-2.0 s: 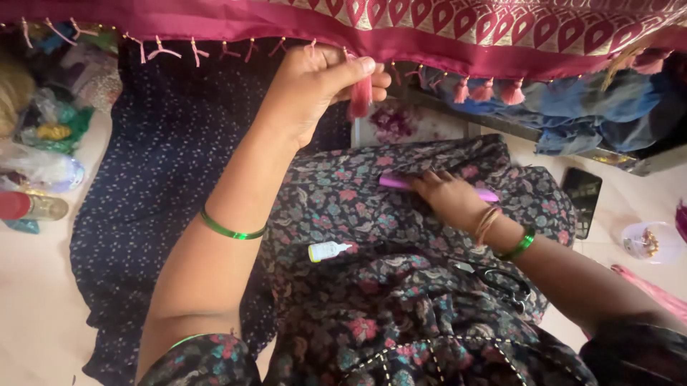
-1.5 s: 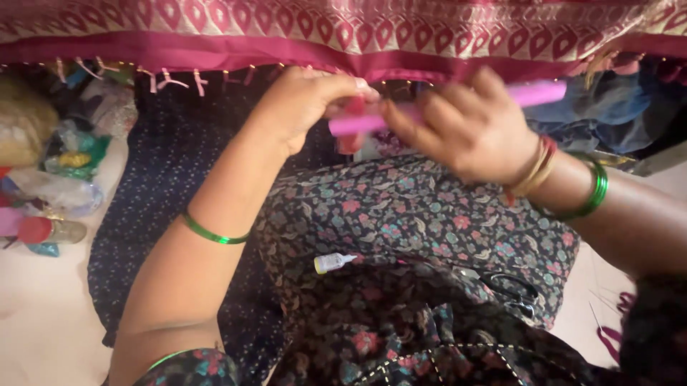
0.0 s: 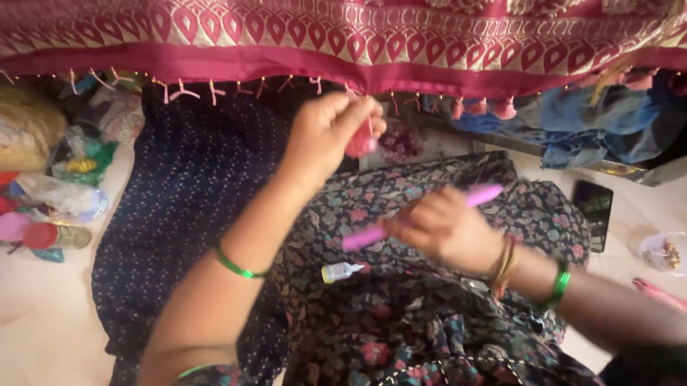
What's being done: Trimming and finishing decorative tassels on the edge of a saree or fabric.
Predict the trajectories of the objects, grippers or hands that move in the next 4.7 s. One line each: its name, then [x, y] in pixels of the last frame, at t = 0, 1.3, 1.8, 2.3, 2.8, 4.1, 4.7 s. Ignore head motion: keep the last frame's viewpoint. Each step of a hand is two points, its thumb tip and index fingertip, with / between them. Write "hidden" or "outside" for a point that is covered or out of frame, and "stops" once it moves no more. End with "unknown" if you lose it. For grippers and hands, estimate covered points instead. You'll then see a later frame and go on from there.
pink plastic comb: [424, 218] [387, 255] stops
pink thread tassel: [362, 137] [382, 133] [385, 150] [354, 131] [353, 126] [354, 129] [355, 133]
left hand: [368, 105]/[377, 113] [366, 119]/[359, 107] [370, 120]/[378, 117] [351, 106]/[351, 99] [349, 105]/[350, 99] [342, 104]/[344, 98] [343, 109]/[348, 106]
right hand: [409, 234]/[386, 224] [388, 106]/[374, 120] [399, 153]/[395, 154] outside/[672, 84] [609, 110]/[590, 103] [581, 148]/[583, 148] [554, 159]/[567, 152]

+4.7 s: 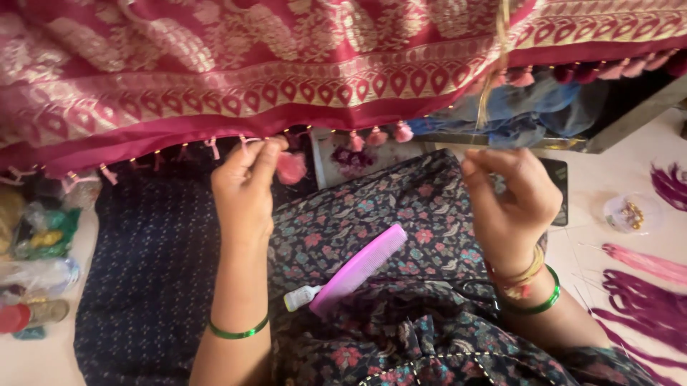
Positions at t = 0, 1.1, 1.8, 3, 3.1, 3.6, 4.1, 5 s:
pink thread tassel: [290, 165] [295, 164] [302, 176] [297, 182] [299, 182] [296, 178] [292, 178] [290, 171]
left hand: [273, 145]/[278, 141] [272, 143]/[287, 137] [284, 152]/[300, 147] [281, 159]/[296, 155] [279, 156]/[297, 155] [274, 156]/[291, 154] [272, 156]/[287, 150] [270, 152]/[285, 148]

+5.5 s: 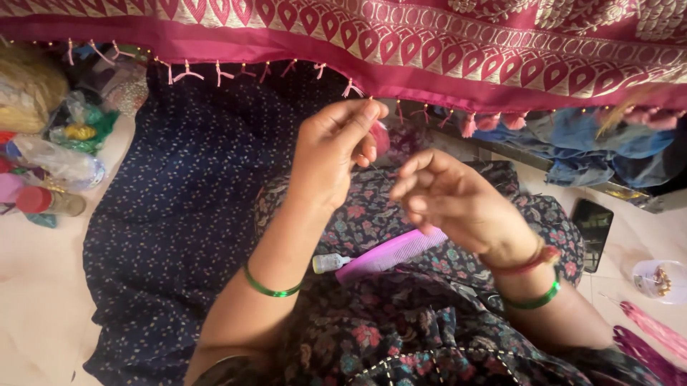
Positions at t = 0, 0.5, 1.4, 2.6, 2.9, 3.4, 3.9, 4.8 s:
pink thread tassel: [379, 136] [371, 146] [370, 149] [363, 148] [374, 151] [364, 145] [363, 142] [381, 149]
left hand: [372, 109]/[381, 110] [373, 116]/[381, 122] [376, 121]/[381, 120] [370, 123]/[374, 121] [378, 119]/[380, 120] [373, 118]/[373, 117] [370, 122]/[371, 111] [376, 121]/[384, 115]
right hand: [417, 195]/[414, 167] [431, 170]/[432, 140] [380, 114]/[367, 99] [411, 121]/[413, 112] [393, 120]/[393, 112] [426, 129]/[433, 117] [422, 141]/[402, 134] [395, 118]/[396, 98]

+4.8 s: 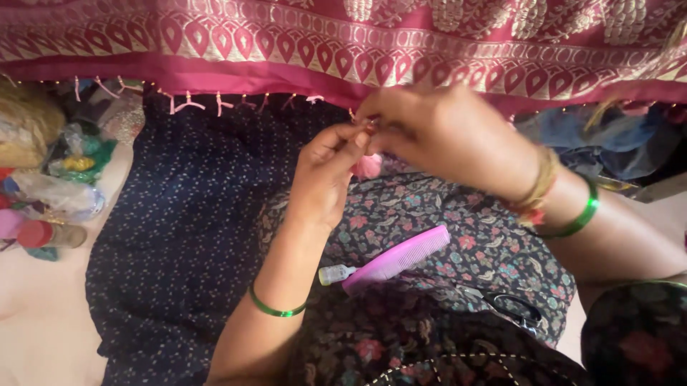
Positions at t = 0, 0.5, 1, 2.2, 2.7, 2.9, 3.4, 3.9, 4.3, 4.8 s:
pink thread tassel: [367, 163] [359, 156] hidden [381, 154] [372, 152] [372, 148] [373, 146] [368, 149] [377, 151] [377, 147]
thin gold thread: hidden [379, 129] hidden hidden [358, 129] hidden hidden hidden hidden hidden
left hand: [360, 137]/[367, 130] [366, 136]/[365, 126] [350, 136]/[355, 128] [373, 136]/[365, 138] [339, 122]/[341, 129] [355, 123]/[363, 122] [357, 131]/[353, 128] [379, 144]/[375, 137] [383, 144]/[379, 136] [366, 134]/[364, 135]
right hand: [375, 135]/[374, 116] [419, 146]/[398, 139] [361, 107]/[361, 104] [381, 128]/[378, 132] [379, 129]/[378, 132] [377, 129]/[377, 131] [379, 129]/[379, 124] [388, 130]/[395, 125] [405, 134]/[392, 119] [388, 139]/[376, 119]

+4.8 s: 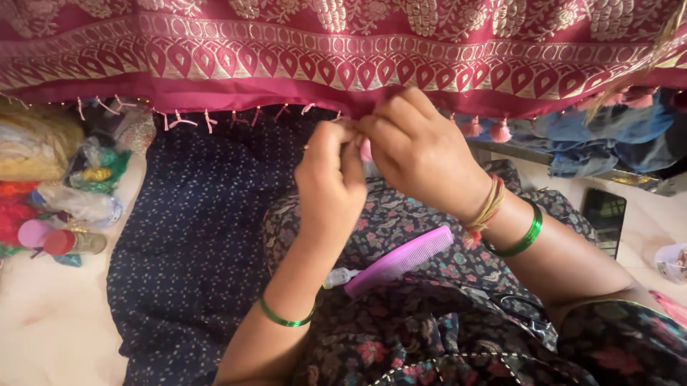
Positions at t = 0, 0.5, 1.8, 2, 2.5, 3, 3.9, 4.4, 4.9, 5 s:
thin gold thread: hidden hidden [355, 135] hidden hidden hidden hidden [379, 148] [371, 133] hidden
left hand: [355, 136]/[353, 138] [363, 149]/[361, 146] [346, 144]/[340, 144] [343, 130]/[335, 134] [357, 132]/[352, 134] [364, 135]/[361, 131] [358, 141]/[353, 138] [372, 149]/[364, 143] [351, 132]/[339, 135] [346, 131]/[337, 135]
right hand: [375, 140]/[361, 121] [376, 122]/[377, 116] [379, 137]/[378, 127] [388, 134]/[375, 127] [394, 136]/[386, 125] [378, 124]/[369, 109] [373, 132]/[366, 123] [408, 126]/[413, 121] [406, 137]/[407, 141] [398, 137]/[400, 141]

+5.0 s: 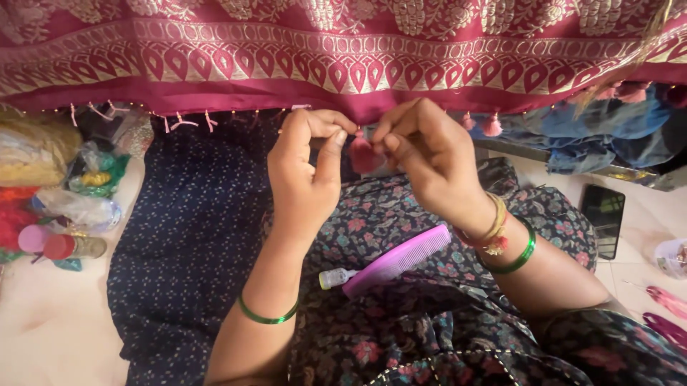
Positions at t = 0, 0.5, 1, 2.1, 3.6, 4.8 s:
pink thread tassel: [363, 153] [360, 137] [332, 135] [327, 140] [328, 148] [314, 124]
black-handled scissors: hidden hidden hidden [457, 221] [475, 188] [446, 170]
left hand: [341, 131]/[331, 135] [356, 157]/[354, 153] [326, 142]/[323, 142] [331, 140]/[331, 141] [347, 110]/[355, 106] [336, 141]/[344, 140]
right hand: [392, 137]/[394, 140] [371, 170]/[368, 164] [511, 306]/[502, 288] [485, 281]/[478, 262] [498, 243]/[505, 224] [477, 223]/[495, 198]

